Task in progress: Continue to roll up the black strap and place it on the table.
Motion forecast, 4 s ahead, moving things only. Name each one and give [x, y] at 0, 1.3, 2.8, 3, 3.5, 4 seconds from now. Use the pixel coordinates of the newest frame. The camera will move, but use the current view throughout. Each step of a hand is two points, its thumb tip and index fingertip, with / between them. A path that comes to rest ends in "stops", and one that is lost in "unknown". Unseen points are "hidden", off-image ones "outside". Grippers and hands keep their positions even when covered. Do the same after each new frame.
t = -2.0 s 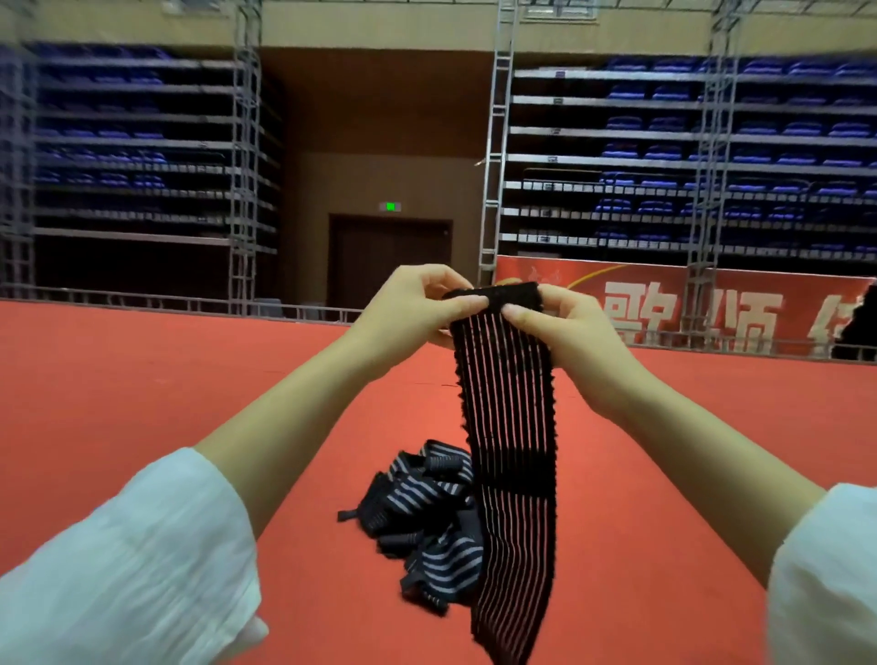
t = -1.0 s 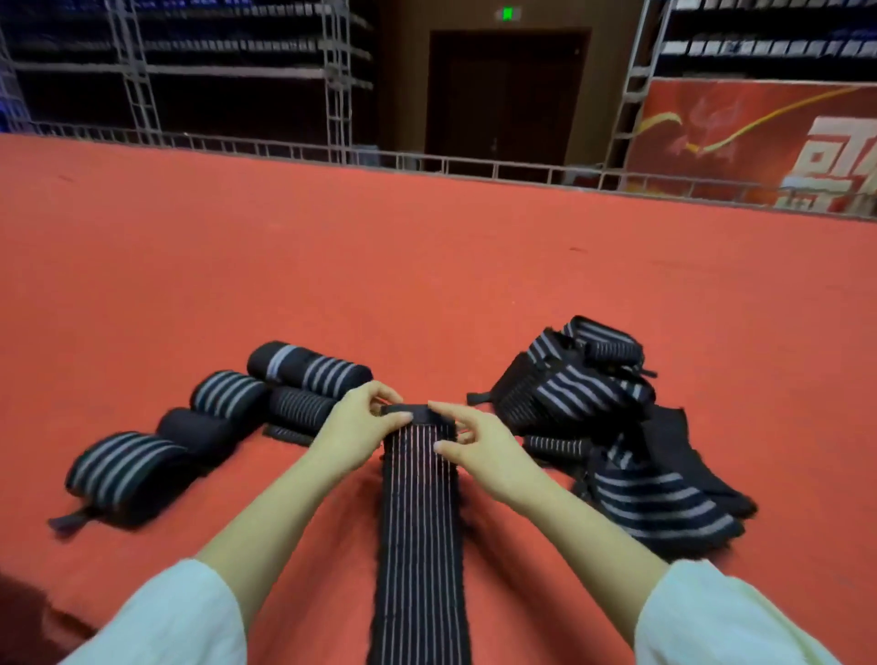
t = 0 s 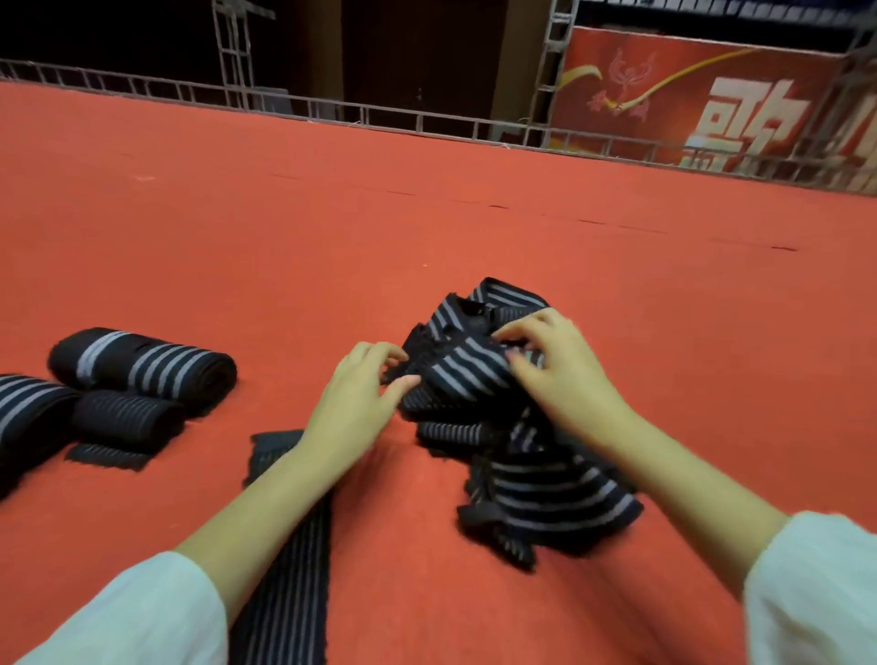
black pinstriped elastic strap: [510, 318] [575, 295] [642, 303] [735, 313] [685, 321] [669, 359]
left hand: [414, 380]/[405, 362] [568, 305]/[547, 285] [527, 324]/[533, 321] [480, 339]/[478, 334] [659, 345]/[647, 308] [612, 352]/[627, 359]
right hand: [511, 356]/[494, 341] [587, 300]/[580, 298] [694, 306]/[691, 298] [784, 310]/[782, 297] [717, 311]/[706, 305] [698, 362]/[695, 349]

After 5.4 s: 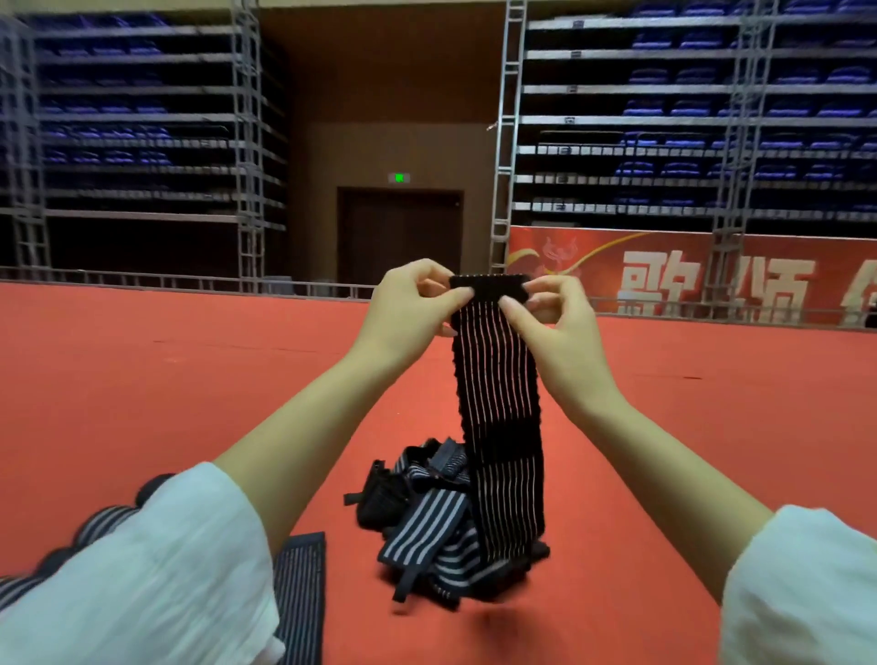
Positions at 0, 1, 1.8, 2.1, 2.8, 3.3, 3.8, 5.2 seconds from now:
black pinstriped elastic strap: [299, 603] [299, 603] [299, 603] [257, 653] [255, 646] [257, 649] [264, 643] [263, 620]
black pinstriped elastic strap: [502, 425] [305, 634] [305, 655] [304, 639] [298, 630] [302, 632] [310, 626] [309, 594]
left hand: [466, 292]/[461, 293] [276, 488]/[261, 506] [287, 536]/[277, 545] [288, 523]/[283, 529] [295, 524]/[296, 522] [298, 521]/[304, 507] [298, 524]/[301, 512] [297, 517]/[306, 504]
right hand: [504, 295]/[521, 287] [312, 486]/[301, 487] [317, 538]/[318, 557] [317, 530]/[313, 538] [305, 524]/[303, 523] [314, 517]/[313, 518] [313, 518]/[316, 503] [315, 514]/[309, 504]

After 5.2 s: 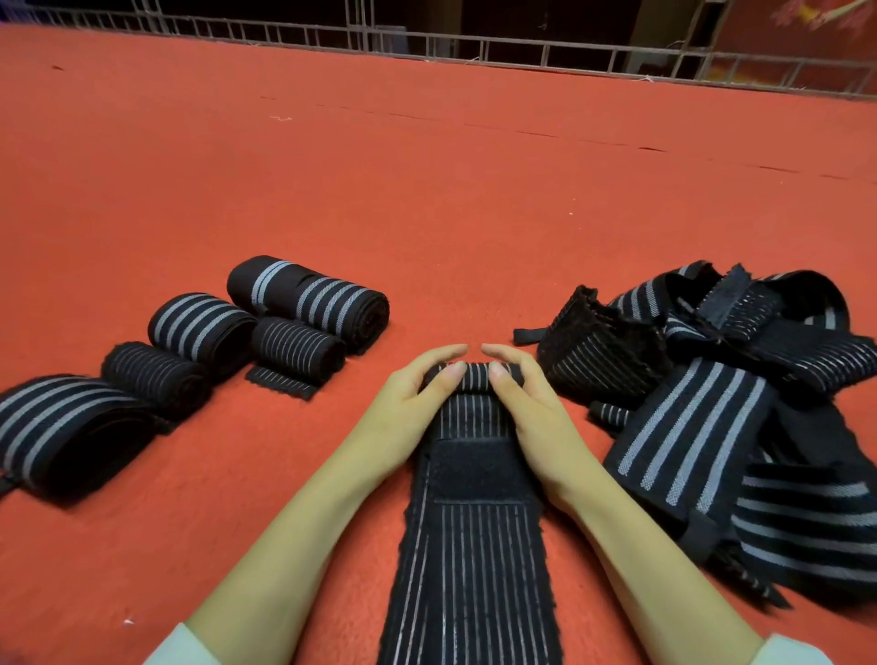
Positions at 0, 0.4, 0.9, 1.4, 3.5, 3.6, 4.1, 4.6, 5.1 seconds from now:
black pinstriped elastic strap: [415, 521] [417, 513] [414, 511] [408, 519] [417, 456] [413, 443] [427, 343] [464, 377] [475, 374]
black pinstriped elastic strap: [480, 487] [482, 472] [487, 457] [485, 458] [476, 423] [464, 403] [440, 391] [469, 404] [480, 396]
left hand: [460, 365]/[470, 343] [458, 368]/[468, 349] [496, 414]/[466, 379] [468, 367]/[462, 336] [471, 354]/[456, 337] [442, 344]/[437, 323] [413, 326]/[399, 303] [468, 388]/[450, 359] [465, 380]/[463, 346]
right hand: [489, 366]/[475, 345] [483, 371]/[474, 360] [509, 354]/[501, 337] [493, 366]/[499, 330] [478, 371]/[480, 349] [472, 367]/[448, 372] [435, 443]/[431, 420] [490, 342]/[468, 353] [496, 345]/[487, 328]

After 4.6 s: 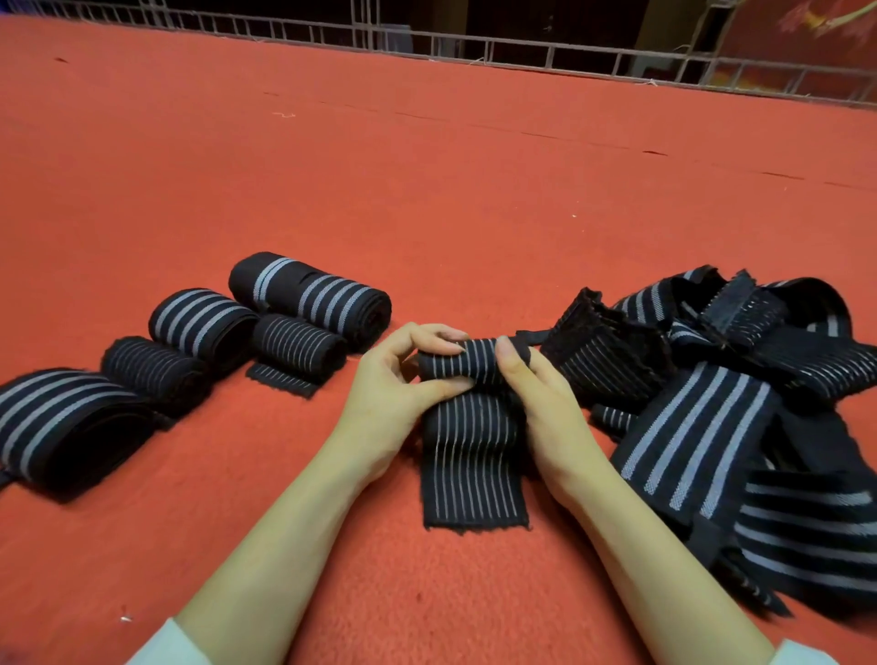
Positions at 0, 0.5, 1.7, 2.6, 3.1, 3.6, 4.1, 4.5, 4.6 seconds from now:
black pinstriped elastic strap: [466, 377] [476, 374] [434, 381] [313, 381] [298, 386] [273, 367] stops
black pinstriped elastic strap: [470, 404] [480, 396] [434, 381] [313, 381] [298, 386] [273, 367] stops
black pinstriped elastic strap: [795, 350] [795, 350] [795, 350] [795, 350] [795, 350] [795, 350] [795, 350] [741, 323] [723, 327]
left hand: [471, 388]/[452, 359] [467, 380]/[466, 346] [412, 414]/[408, 359] [244, 396]/[264, 343] [248, 411]/[273, 341] [749, 484]/[683, 379] outside/[769, 419] [714, 309]/[712, 258] [707, 323]/[707, 274]
right hand: [494, 342]/[471, 354] [499, 345]/[490, 328] [447, 425]/[451, 373] [266, 412]/[299, 368] [277, 418]/[315, 349] [831, 486]/[837, 389] outside [773, 311]/[762, 260] [745, 321]/[732, 270]

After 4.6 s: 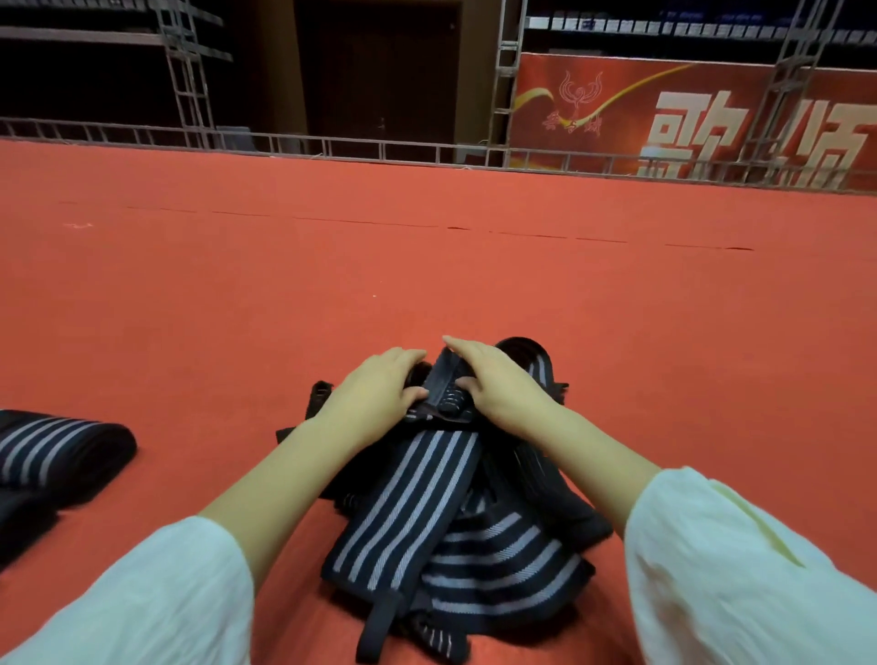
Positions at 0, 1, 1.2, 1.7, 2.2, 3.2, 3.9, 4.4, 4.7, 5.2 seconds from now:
black pinstriped elastic strap: [449, 387] [574, 378] [560, 407] [513, 434] [583, 438] hidden outside outside outside outside
left hand: [426, 389]/[426, 346] [497, 405]/[459, 375] [514, 452]/[510, 392] [494, 454]/[492, 411] [506, 451]/[493, 409] outside [0, 489]/outside [157, 531]/[139, 537] [161, 539]/[134, 533] [312, 469]/[303, 456]
right hand: [459, 380]/[445, 339] [635, 323]/[650, 313] [601, 383]/[575, 373] [502, 447]/[501, 418] [592, 429]/[588, 412] [855, 173]/[800, 187] [57, 589]/[79, 553] [200, 566]/[203, 511] [205, 560]/[207, 524] [449, 436]/[431, 424]

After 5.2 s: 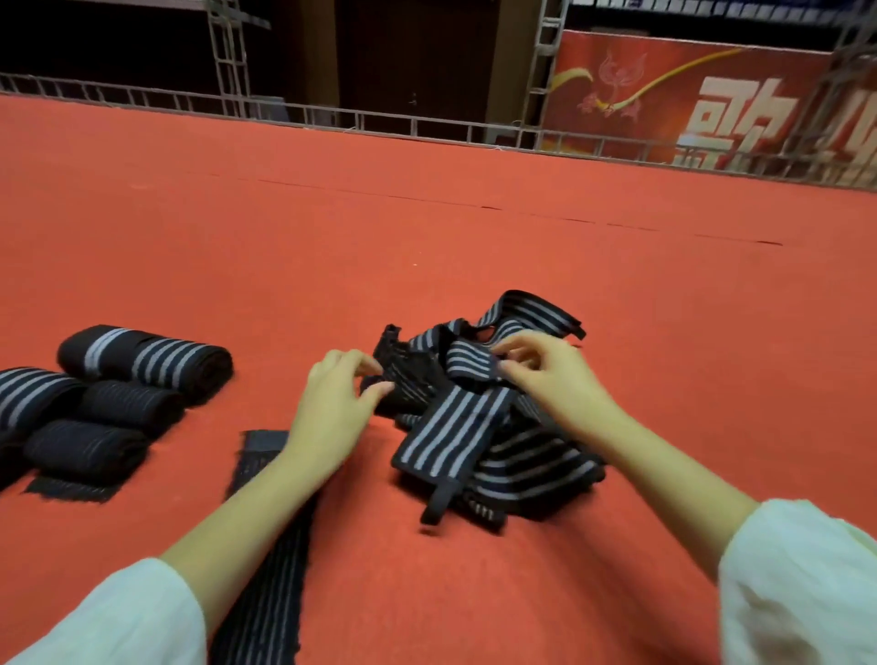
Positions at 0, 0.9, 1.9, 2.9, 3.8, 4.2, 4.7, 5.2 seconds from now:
black pinstriped elastic strap: [267, 569] [267, 569] [267, 569] [267, 569] [267, 569] [267, 569] [186, 574] [184, 553]
black pinstriped elastic strap: [573, 424] [575, 425] [635, 416] outside [229, 656] [282, 592] [275, 562] [273, 546]
left hand: [387, 387]/[381, 376] [580, 443]/[570, 413] [549, 345]/[558, 355] outside [191, 365]/[196, 367] [255, 446]/[249, 453] [267, 420]/[267, 422] [277, 414]/[280, 401]
right hand: [500, 367]/[486, 356] [571, 422]/[574, 431] [678, 447]/[670, 428] outside [252, 377]/[260, 390] [300, 449]/[315, 467] [306, 432]/[299, 437] [299, 415]/[293, 407]

